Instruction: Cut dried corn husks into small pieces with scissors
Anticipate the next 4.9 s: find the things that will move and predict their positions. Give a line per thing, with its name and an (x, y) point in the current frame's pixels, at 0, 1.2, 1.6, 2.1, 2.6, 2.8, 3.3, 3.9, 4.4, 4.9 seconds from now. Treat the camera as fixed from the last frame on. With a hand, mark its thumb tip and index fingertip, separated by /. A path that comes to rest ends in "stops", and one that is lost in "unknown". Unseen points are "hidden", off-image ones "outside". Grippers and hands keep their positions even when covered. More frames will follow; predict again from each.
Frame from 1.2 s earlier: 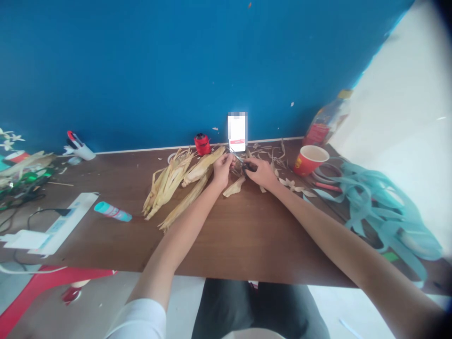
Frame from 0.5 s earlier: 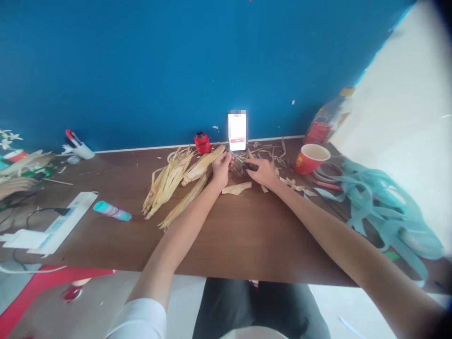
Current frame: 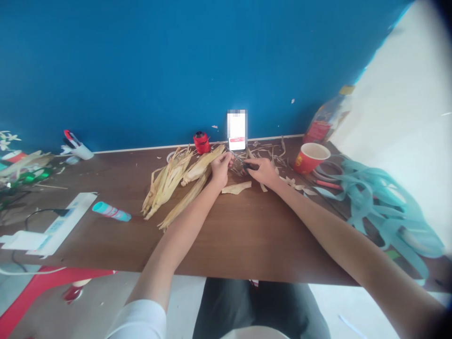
black-handled scissors: (245, 164) (249, 155) (246, 164) (242, 171) stops
small corn husk piece: (232, 156) (237, 156) (238, 157) (239, 160) (238, 162) (240, 159) stops
left hand: (233, 152)/(233, 155) (240, 155)/(236, 154) (241, 156)/(238, 155) (239, 162)/(238, 162) (236, 163)/(237, 162) (236, 157)/(240, 157) (245, 160)/(243, 160) (244, 158)/(244, 160) (245, 159)/(245, 160) (234, 152)/(242, 157)
right hand: (246, 169)/(242, 162) (253, 163)/(253, 157) (251, 170)/(252, 159) (243, 164)/(243, 169) (238, 167)/(241, 169) (242, 162)/(244, 166) (247, 162)/(244, 164) (247, 164)/(246, 170) stops

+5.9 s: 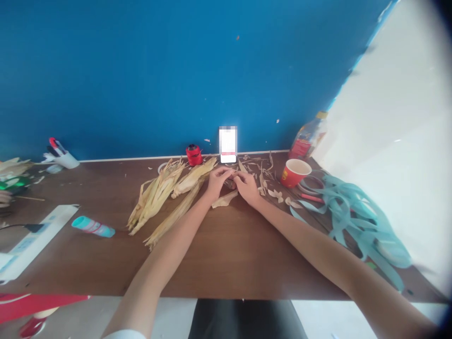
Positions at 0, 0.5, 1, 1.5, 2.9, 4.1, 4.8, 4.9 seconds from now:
right hand: (235, 177)/(231, 182) (237, 177)/(232, 180) (237, 178)/(235, 185) (238, 176)/(238, 184) (237, 178)/(237, 185) (237, 180)/(237, 187) (238, 180)/(241, 188) (239, 181)/(242, 188)

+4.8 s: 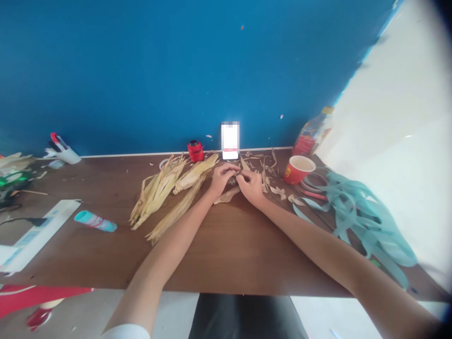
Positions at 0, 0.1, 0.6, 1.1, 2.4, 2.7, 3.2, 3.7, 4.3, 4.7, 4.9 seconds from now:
left hand: (235, 172)/(240, 171) (236, 174)/(241, 173) (236, 173)/(241, 171) (237, 175)/(240, 173) (238, 171)/(239, 175) (235, 173)/(234, 179) (236, 172)/(238, 175) stops
right hand: (241, 177)/(244, 184) (241, 178)/(244, 185) (242, 172)/(241, 180) (242, 175)/(245, 182) (242, 167)/(238, 168) (240, 170)/(238, 169) (241, 169)/(239, 169) (240, 171)/(240, 165) (241, 173)/(238, 169) stops

